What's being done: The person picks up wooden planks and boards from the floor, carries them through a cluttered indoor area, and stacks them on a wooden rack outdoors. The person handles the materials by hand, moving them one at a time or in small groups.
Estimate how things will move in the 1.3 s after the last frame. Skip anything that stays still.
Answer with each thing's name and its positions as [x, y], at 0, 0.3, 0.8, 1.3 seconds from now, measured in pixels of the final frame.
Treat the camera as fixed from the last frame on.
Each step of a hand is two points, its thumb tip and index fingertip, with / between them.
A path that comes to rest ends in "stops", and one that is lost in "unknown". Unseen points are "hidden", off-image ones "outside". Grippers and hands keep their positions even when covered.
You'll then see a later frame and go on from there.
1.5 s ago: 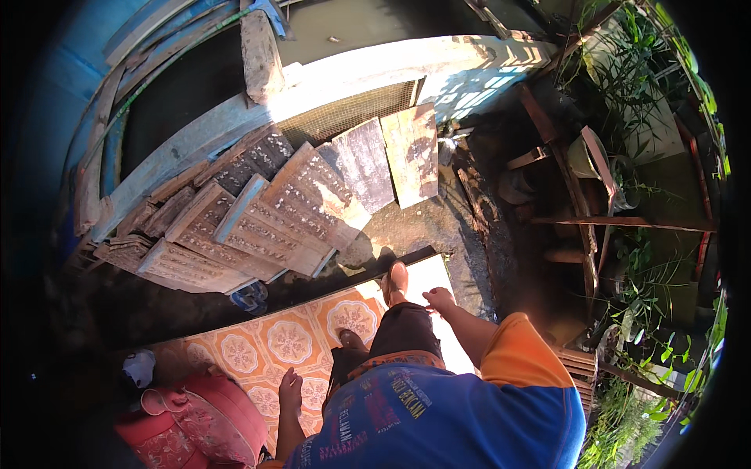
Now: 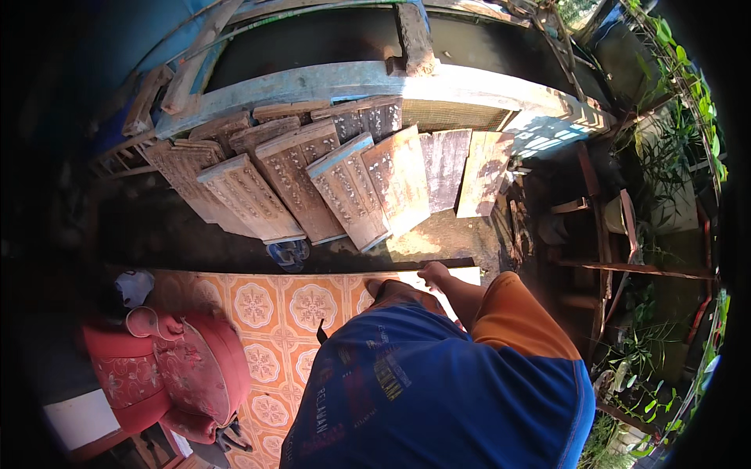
left hand: [307, 379]/[307, 375] [301, 357]/[301, 353] [303, 371]/[306, 374] [288, 380]/[293, 381]
right hand: [417, 275]/[423, 280] [422, 269]/[429, 272] [406, 263]/[412, 267] [369, 279]/[372, 278]

